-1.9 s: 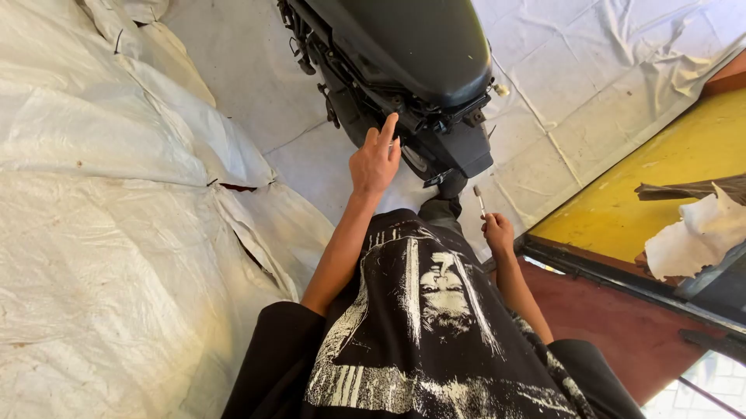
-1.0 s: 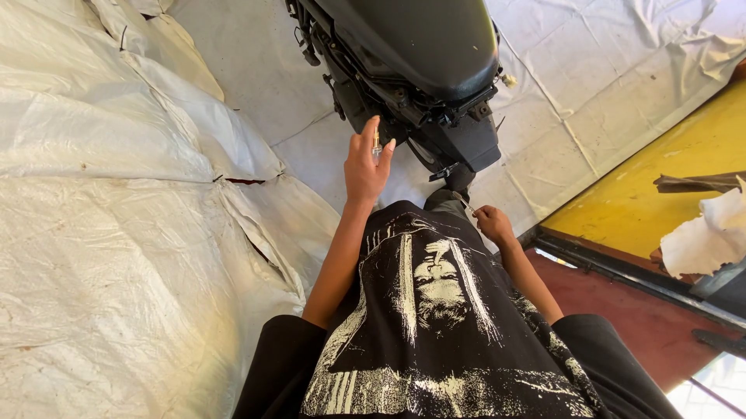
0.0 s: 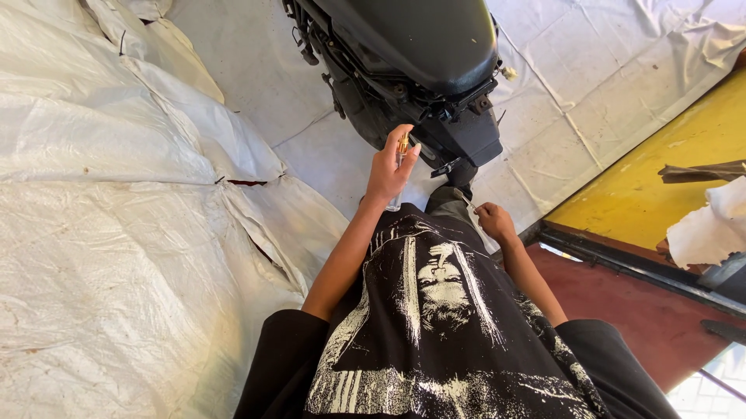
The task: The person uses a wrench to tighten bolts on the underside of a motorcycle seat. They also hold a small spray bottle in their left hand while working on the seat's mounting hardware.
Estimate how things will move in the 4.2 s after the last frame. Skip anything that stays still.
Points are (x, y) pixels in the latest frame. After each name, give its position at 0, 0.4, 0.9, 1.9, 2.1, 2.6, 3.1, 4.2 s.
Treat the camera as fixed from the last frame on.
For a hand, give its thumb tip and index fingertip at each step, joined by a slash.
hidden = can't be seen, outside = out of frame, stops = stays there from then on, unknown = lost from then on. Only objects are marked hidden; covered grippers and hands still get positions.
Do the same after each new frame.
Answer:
slim silver hand tool (wrench or brush): (470, 204) (467, 206) (454, 194) (433, 119) (428, 111) stops
small clear spray bottle with gold top: (400, 161) (404, 164) (400, 168) (326, 212) (305, 222) (317, 225) (311, 238) (322, 244)
left hand: (418, 148)/(411, 125) (421, 153)/(415, 132) (419, 157)/(413, 137) (329, 191)/(316, 176) (310, 207)/(304, 207) (333, 215)/(324, 221) (326, 234)/(318, 239) (335, 241)/(328, 245)
right hand: (477, 209)/(476, 214) (475, 210)/(472, 214) (463, 198)/(460, 200) (447, 135)/(444, 136) (443, 124)/(443, 128) (440, 128)/(445, 135) (445, 126)/(448, 132) (435, 133)/(432, 139)

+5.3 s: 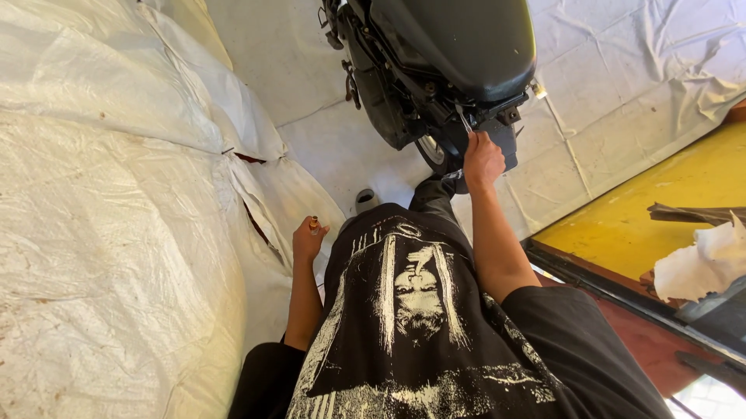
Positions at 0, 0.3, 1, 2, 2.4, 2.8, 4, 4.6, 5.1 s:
right hand: (471, 135)/(475, 141) (475, 130)/(479, 137) (456, 135)/(449, 147) (457, 135)/(450, 146) (454, 147)/(445, 158) (453, 144)/(443, 155) (448, 129)/(442, 127) (455, 128)/(447, 125) (456, 132)/(445, 131)

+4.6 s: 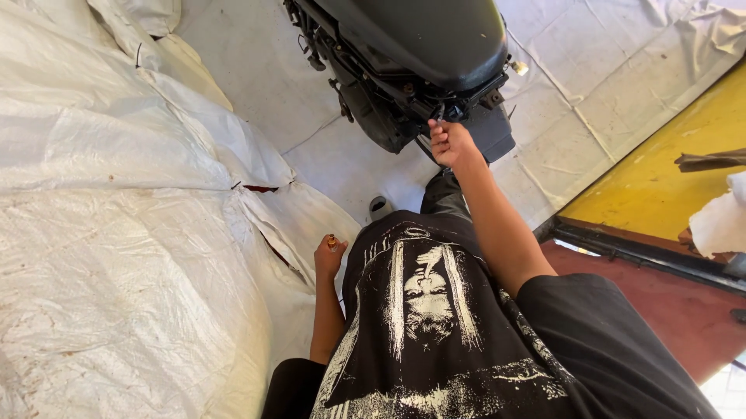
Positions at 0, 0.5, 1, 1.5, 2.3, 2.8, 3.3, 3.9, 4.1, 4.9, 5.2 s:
slim silver hand tool (wrench or brush): (439, 115) (439, 119) (441, 116) (457, 116) (457, 114) (452, 113) (451, 115) (450, 117) (446, 110) (445, 121) (440, 111)
small clear spray bottle with gold top: (332, 242) (335, 237) (324, 241) (330, 219) (324, 212) (330, 218) (330, 233) (330, 227) stops
left hand: (347, 241)/(339, 245) (350, 234)/(342, 237) (338, 240)/(330, 244) (346, 211)/(338, 218) (339, 206)/(331, 211) (346, 213)/(338, 216) (345, 226)/(336, 232) stops
right hand: (440, 121)/(431, 119) (442, 124)/(431, 126) (446, 122)/(434, 124) (460, 124)/(445, 125) (466, 119)/(448, 122) (458, 116)/(445, 122) (456, 118)/(441, 122) (452, 123)/(441, 125) (454, 113)/(439, 116) (448, 126)/(437, 130) (450, 124)/(445, 119)

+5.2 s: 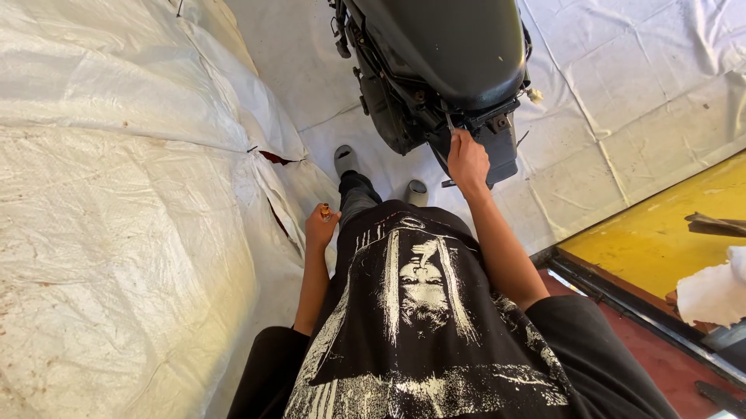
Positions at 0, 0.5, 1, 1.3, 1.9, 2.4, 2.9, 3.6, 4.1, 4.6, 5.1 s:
slim silver hand tool (wrench or brush): (450, 122) (454, 129) (456, 124) (455, 133) (448, 190) (430, 197) (414, 177) (445, 108) (434, 104) (442, 108) (444, 103)
small clear spray bottle with gold top: (324, 212) (319, 212) (355, 169) (367, 157) (372, 123) (364, 119) (339, 111) (290, 128) (288, 130) (282, 138) (279, 150)
left hand: (341, 211)/(332, 215) (335, 209)/(327, 212) (373, 169)/(356, 145) (382, 143)/(367, 115) (391, 122)/(391, 104) (379, 118)/(379, 101) (356, 111)/(355, 94) (302, 113)/(296, 99) (304, 127)/(301, 119) (295, 147)/(293, 137) (289, 162)/(285, 155)
right hand: (457, 137)/(454, 131) (461, 146)/(457, 145) (464, 140)/(458, 140) (456, 153)/(450, 152) (445, 203)/(440, 205) (427, 213)/(423, 214) (411, 193)/(407, 193) (433, 126)/(433, 129) (423, 124)/(422, 126) (436, 129)/(434, 132) (441, 119)/(441, 121)

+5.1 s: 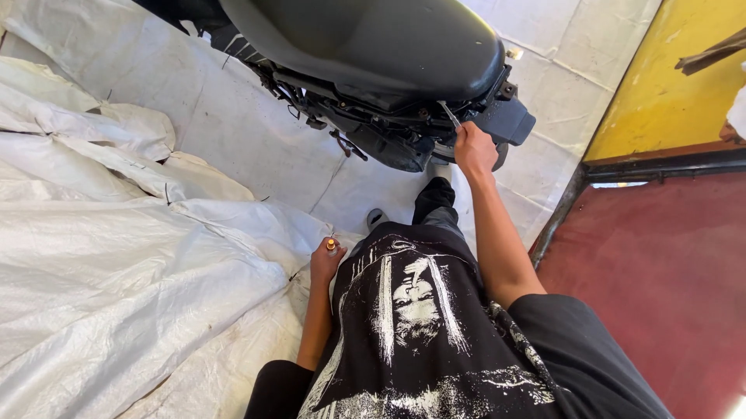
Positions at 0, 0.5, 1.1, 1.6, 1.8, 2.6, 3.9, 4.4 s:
slim silver hand tool (wrench or brush): (452, 116) (467, 117) (458, 120) (440, 121) (419, 122) (425, 122) (437, 120) (413, 124)
right hand: (460, 130)/(459, 132) (481, 128)/(482, 127) (469, 135)/(468, 134) (453, 137)/(450, 138) (429, 138)/(426, 140) (437, 141)/(431, 145) (447, 140)/(442, 143) (427, 139)/(424, 142)

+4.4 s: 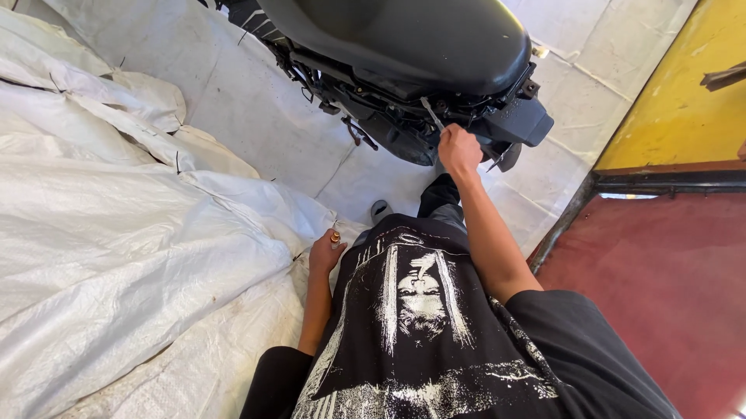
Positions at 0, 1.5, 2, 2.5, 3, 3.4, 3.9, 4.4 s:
slim silver hand tool (wrench or brush): (434, 116) (456, 120) stops
right hand: (446, 132)/(442, 136) (471, 134)/(466, 140) (466, 130)/(461, 137) (469, 130)/(466, 135) (468, 133)/(466, 137) (470, 130)/(464, 138) (470, 134)/(466, 140) (468, 128)/(466, 134)

